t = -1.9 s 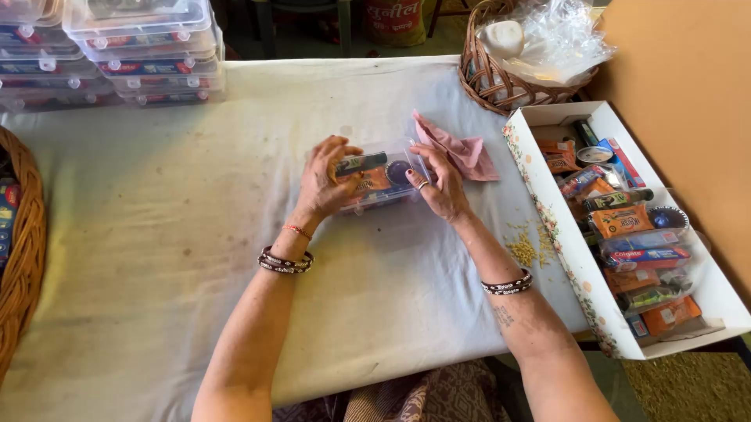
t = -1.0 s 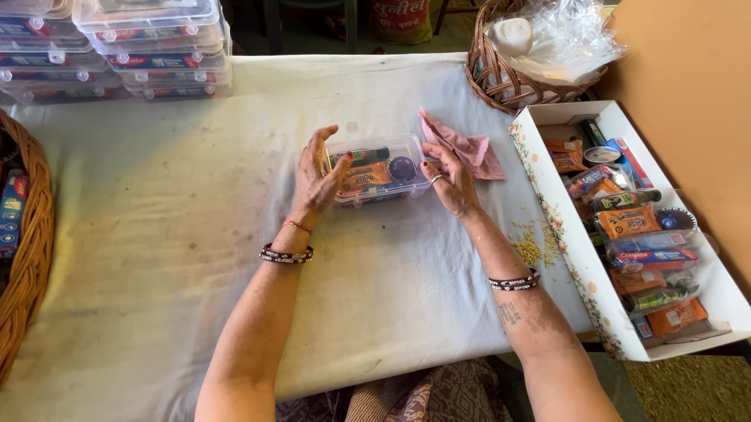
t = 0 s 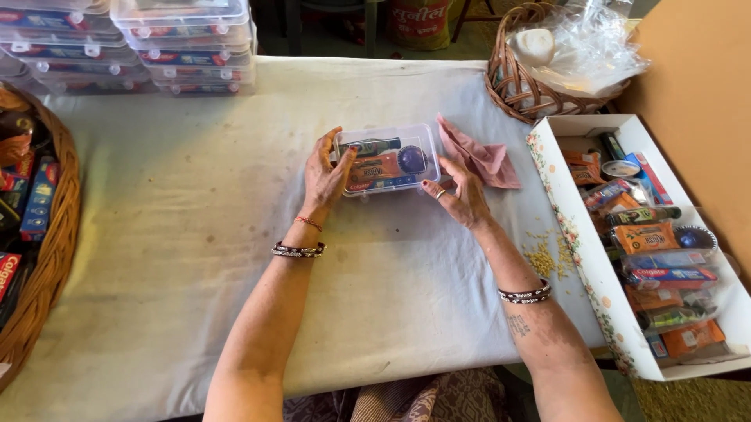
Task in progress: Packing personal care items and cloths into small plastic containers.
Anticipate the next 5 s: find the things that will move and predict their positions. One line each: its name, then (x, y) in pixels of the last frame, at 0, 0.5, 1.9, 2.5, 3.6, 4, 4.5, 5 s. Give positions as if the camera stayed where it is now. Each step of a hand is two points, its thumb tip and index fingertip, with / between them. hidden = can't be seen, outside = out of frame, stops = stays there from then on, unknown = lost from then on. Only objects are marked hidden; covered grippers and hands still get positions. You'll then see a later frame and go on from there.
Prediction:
clear plastic container filled with toiletries: (387, 161) (389, 155) (394, 148) (399, 151) (409, 164) (413, 155) (405, 141) (270, 10)
pinch of yellow snack bits: hidden hidden (531, 251) (449, 237) hidden hidden hidden hidden
left hand: (353, 148)/(338, 127) (351, 142)/(339, 121) (375, 153)/(349, 126) (382, 158)/(355, 128) (382, 165)/(367, 128) (383, 158)/(352, 130) (370, 148)/(359, 143) (223, 23)/(216, 25)
right hand: (423, 183)/(433, 153) (440, 163)/(440, 141) (540, 255)/(540, 251) (451, 242)/(446, 239) (486, 157)/(487, 172) (455, 152)/(449, 153) (477, 149)/(452, 146) (457, 155)/(439, 160)

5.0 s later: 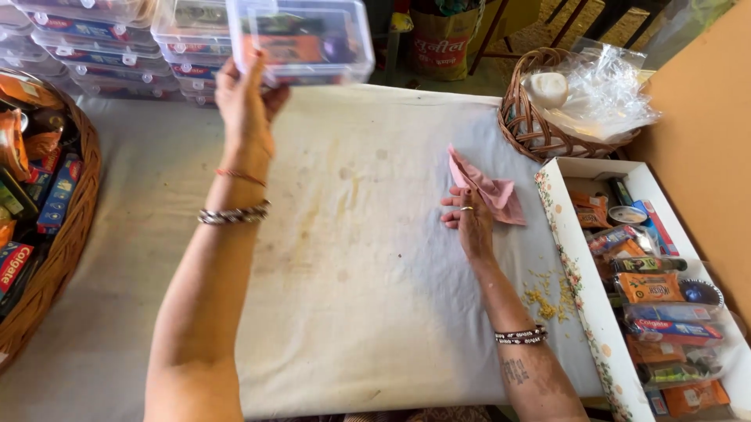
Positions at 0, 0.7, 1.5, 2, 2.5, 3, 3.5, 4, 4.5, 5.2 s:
clear plastic container filled with toiletries: (302, 42) (210, 10) (220, 6) stops
left hand: (258, 51)/(250, 52) (180, 6)/(132, 11) (239, 39)/outside (349, 173)/(339, 145) (396, 243)/(395, 206) (461, 399)/(484, 384) (397, 222)/(395, 194) stops
right hand: (470, 188)/(452, 191) (462, 185)/(445, 195) (459, 186)/(443, 198) (459, 186)/(445, 197) (461, 186)/(447, 198) (461, 187)/(447, 198) (458, 190)/(446, 200) (459, 189)/(445, 201) (458, 191)/(445, 203) (468, 215)/(467, 213)

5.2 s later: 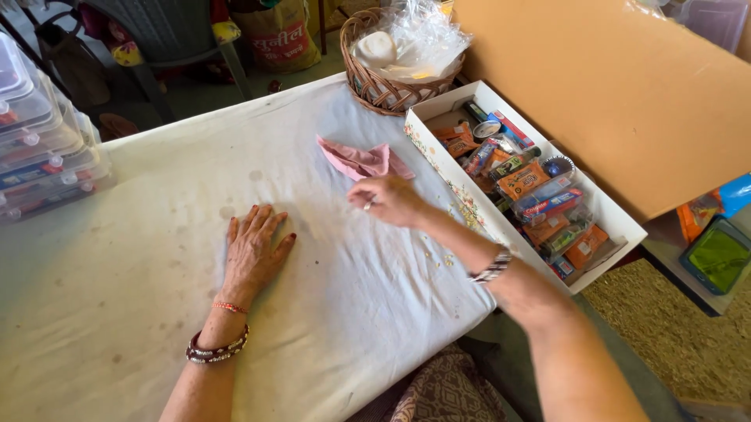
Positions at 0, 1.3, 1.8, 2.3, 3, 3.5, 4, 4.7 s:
empty clear plastic container: hidden hidden hidden hidden (400, 56) (264, 210) (273, 212) (279, 215)
pink cloth: (365, 159) (365, 159) (365, 159) (365, 159) (365, 159) (365, 159) (340, 167) (292, 180)
left hand: (292, 237)/(282, 212) (301, 237)/(291, 215) (301, 236)/(291, 213) (302, 240)/(291, 217) (276, 229)/(255, 204) (243, 223)/(197, 206) (247, 228)/(204, 209) (271, 235)/(251, 212)

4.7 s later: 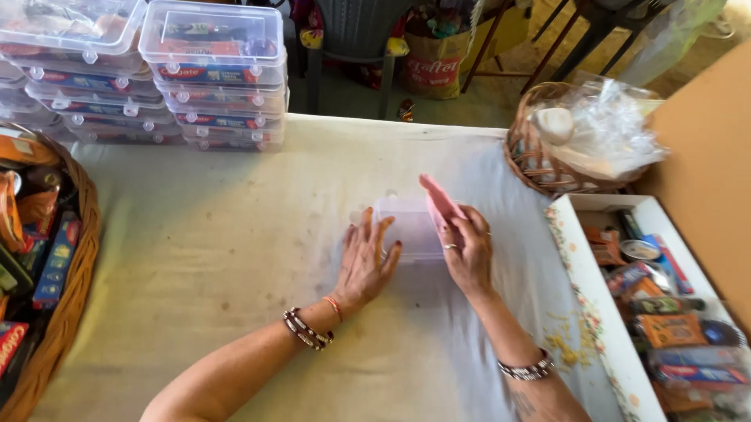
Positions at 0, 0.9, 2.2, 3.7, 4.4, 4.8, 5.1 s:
empty clear plastic container: (411, 230) (404, 235) (420, 241) (414, 240) (407, 231) (430, 250) (406, 232)
pink cloth: (441, 205) (449, 205) (428, 226) (445, 227) (447, 228) (453, 229) (448, 234)
left hand: (397, 245)/(388, 216) (383, 239)/(353, 205) (409, 252)/(383, 208) (389, 232)/(368, 201) (375, 224)/(356, 204) (401, 240)/(388, 212) (377, 228)/(358, 206)
right hand: (445, 225)/(449, 218) (452, 223)/(448, 213) (404, 244)/(397, 213) (469, 217)/(458, 201) (469, 216)/(445, 204) (485, 211)/(453, 203) (471, 216)/(449, 200)

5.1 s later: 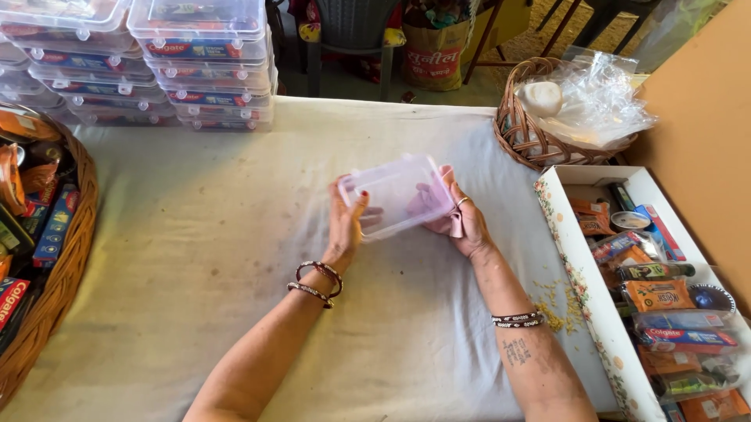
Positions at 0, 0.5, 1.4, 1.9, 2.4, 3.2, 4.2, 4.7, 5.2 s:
empty clear plastic container: (395, 198) (400, 199) (398, 193) (415, 195) (384, 173) (387, 195) (420, 207) (413, 218) (422, 229)
pink cloth: (439, 205) (442, 203) (440, 206) (428, 203) (432, 204) (439, 200) (396, 199) (433, 187) (449, 198)
left hand: (366, 192)/(349, 175) (372, 196)/(356, 175) (370, 193)/(352, 177) (408, 228)/(387, 192) (362, 191)/(345, 171) (354, 186)/(348, 174) (385, 206)/(374, 184) (392, 206)/(383, 193) (388, 208)/(386, 191)
right hand: (457, 181)/(438, 170) (467, 178)/(439, 172) (464, 177)/(437, 170) (467, 179)/(433, 171) (427, 194)/(434, 170) (445, 184)/(432, 169) (397, 222)/(394, 194) (430, 189)/(435, 165) (472, 179)/(445, 175)

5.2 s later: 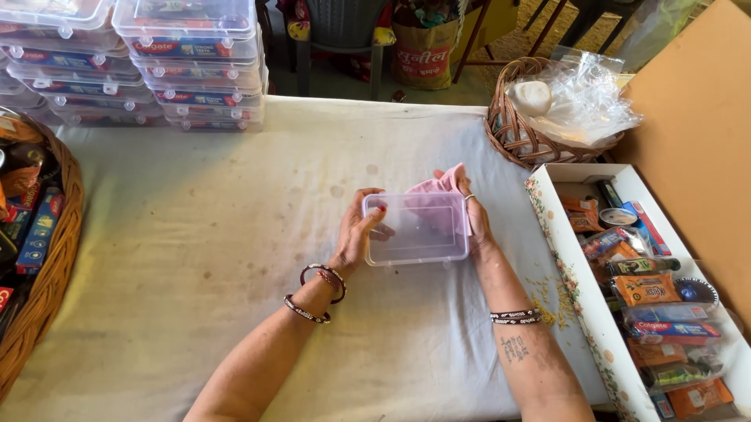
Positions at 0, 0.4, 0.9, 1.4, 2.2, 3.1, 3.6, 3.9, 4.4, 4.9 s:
empty clear plastic container: (415, 229) (383, 197) (403, 214) (416, 207) (407, 200) (394, 178) (404, 211) (416, 208) (408, 207) (410, 212)
pink cloth: (441, 197) (424, 205) (429, 203) (442, 196) (423, 200) (434, 200) (430, 181) (396, 194) (447, 181) (442, 195)
left hand: (382, 208)/(380, 191) (348, 192)/(343, 181) (365, 200)/(362, 188) (387, 211)/(375, 198) (389, 218)/(375, 182) (364, 191)/(340, 170) (397, 219)/(367, 175) (398, 220)/(369, 180) (398, 217)/(366, 177) (385, 212)/(365, 172)
right hand: (464, 178)/(437, 175) (452, 180)/(420, 182) (458, 178)/(429, 176) (466, 178)/(441, 174) (447, 183)/(425, 179) (447, 186)/(440, 180) (413, 203)/(415, 189) (374, 230)/(364, 205) (448, 185)/(450, 163) (465, 176)/(441, 171)

